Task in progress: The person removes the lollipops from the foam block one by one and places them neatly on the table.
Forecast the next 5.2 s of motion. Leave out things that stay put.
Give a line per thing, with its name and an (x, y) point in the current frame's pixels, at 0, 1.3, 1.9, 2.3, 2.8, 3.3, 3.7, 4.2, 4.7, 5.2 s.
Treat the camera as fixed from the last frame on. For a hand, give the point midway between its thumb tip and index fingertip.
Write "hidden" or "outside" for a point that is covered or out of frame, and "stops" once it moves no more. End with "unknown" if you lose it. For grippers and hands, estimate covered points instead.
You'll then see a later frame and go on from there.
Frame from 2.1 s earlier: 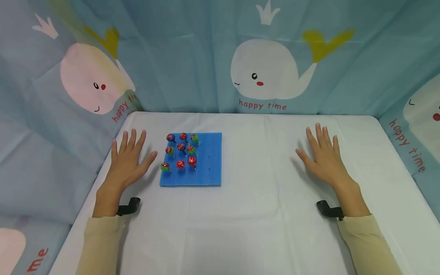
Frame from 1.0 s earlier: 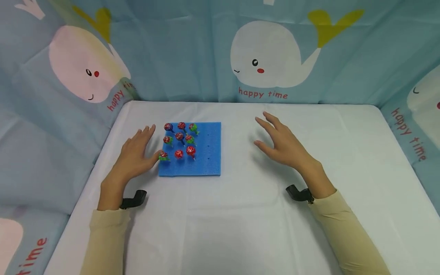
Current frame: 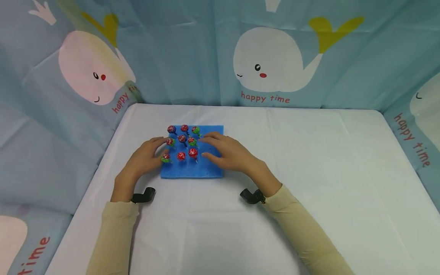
red lollipop: (194, 154) (193, 155) (194, 154) (195, 154) (195, 150) (216, 139) (228, 141) (233, 140) stops
right hand: (197, 150) (184, 157) (189, 156) (188, 157) (188, 153) (209, 139) (223, 140) (229, 139) (227, 140) (223, 138)

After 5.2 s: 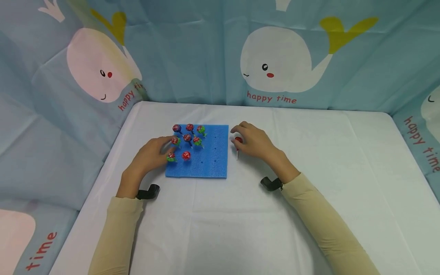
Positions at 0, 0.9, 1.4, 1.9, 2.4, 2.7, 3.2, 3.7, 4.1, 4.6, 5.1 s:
green lollipop: (197, 141) (197, 141) (197, 143) (197, 142) (197, 142) (201, 137) (215, 140) (230, 140) (238, 141) (245, 140) (247, 141)
right hand: (228, 138) (198, 141) (189, 146) (188, 146) (189, 144) (195, 138) (209, 139) (225, 139) (233, 141) (241, 140) (241, 141)

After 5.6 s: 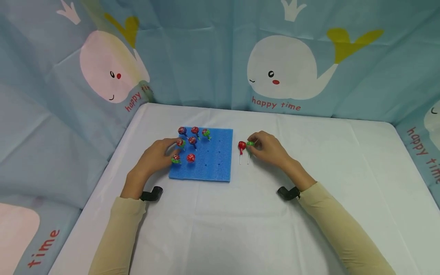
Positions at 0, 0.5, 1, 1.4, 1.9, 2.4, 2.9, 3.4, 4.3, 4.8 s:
right hand: (245, 145) (247, 143) (242, 142) (232, 145) (212, 153) (193, 160) (184, 163) (184, 163) stops

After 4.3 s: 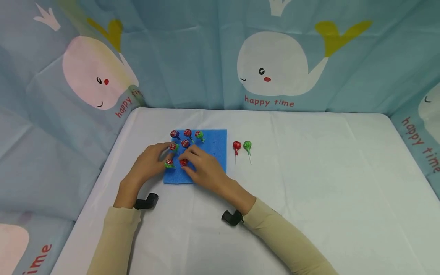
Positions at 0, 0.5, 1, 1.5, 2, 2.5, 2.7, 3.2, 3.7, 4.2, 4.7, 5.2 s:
pink lollipop: (184, 162) (183, 162) (191, 155) (214, 151) (235, 146) (247, 142) (251, 141) stops
right hand: (174, 165) (175, 164) (183, 159) (207, 152) (229, 149) (242, 143) (245, 142) (248, 142) (248, 142) (246, 144) (247, 144) (246, 140)

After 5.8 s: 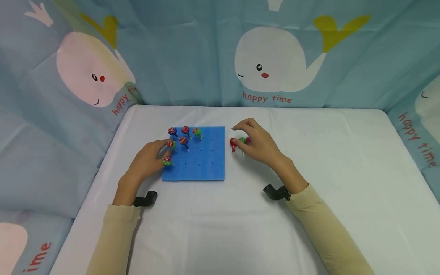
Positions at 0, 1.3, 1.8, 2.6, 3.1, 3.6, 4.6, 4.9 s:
green lollipop: (197, 132) (197, 132) (197, 131) (197, 132) (197, 133) (196, 132) (210, 131) (218, 132)
right hand: (230, 136) (198, 133) (190, 132) (189, 135) (188, 135) (187, 133) (204, 132) (211, 132)

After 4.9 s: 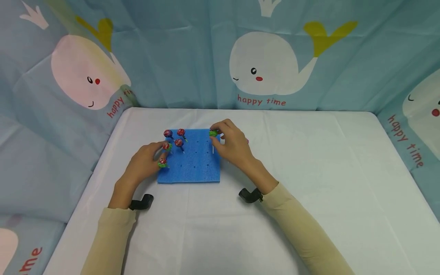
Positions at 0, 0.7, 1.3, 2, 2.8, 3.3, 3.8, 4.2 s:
green lollipop: (213, 134) (232, 136) (248, 137) (253, 139) (253, 141) (253, 141) hidden hidden
right hand: (207, 134) (227, 136) (243, 136) (249, 140) (247, 140) (242, 137) (232, 139) (217, 138)

